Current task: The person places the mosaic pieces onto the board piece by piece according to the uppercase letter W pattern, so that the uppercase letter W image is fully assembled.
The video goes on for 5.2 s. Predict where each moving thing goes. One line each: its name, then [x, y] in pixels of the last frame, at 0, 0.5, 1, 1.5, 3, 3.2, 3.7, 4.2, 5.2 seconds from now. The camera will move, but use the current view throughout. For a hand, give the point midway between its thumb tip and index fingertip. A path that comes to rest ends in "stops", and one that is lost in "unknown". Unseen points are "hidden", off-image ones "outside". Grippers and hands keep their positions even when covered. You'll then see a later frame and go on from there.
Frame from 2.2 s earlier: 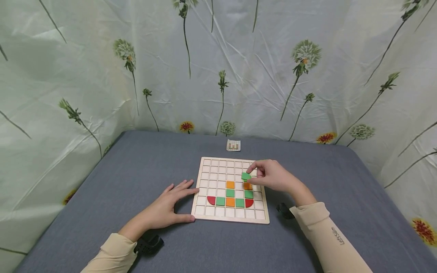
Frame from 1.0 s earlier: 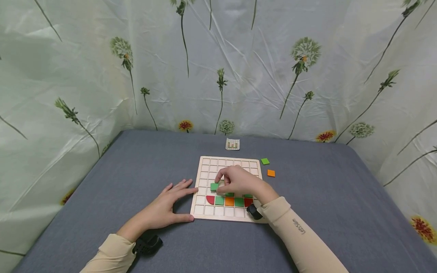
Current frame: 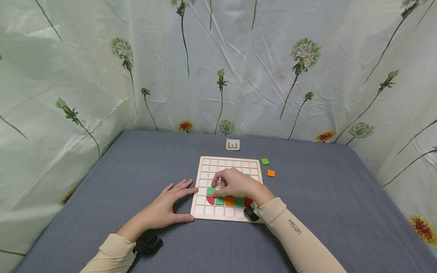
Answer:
orange square tile: [271, 173] [271, 173] [271, 173] [271, 173] [271, 173] [271, 173] [260, 169] [242, 169] [218, 176]
right hand: [211, 194] [220, 188] [248, 178] [268, 176] [273, 176] [272, 176] [261, 172] [242, 172] [218, 179]

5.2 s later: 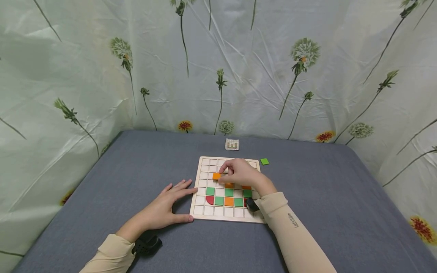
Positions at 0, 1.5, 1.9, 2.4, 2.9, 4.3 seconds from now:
orange square tile: [217, 176] [212, 182] stops
right hand: [217, 179] [212, 185] [212, 185] [214, 184] [221, 180] [267, 163]

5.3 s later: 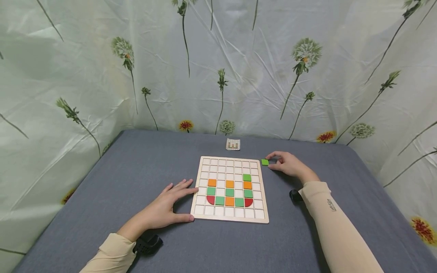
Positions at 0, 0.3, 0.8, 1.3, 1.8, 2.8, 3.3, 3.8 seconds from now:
lime green square tile: [265, 162] [265, 162] [264, 162] [263, 160] [255, 159] [226, 165] [218, 168] hidden
right hand: [267, 164] [267, 164] [267, 163] [265, 162] [256, 161] [226, 168] [218, 170] unknown

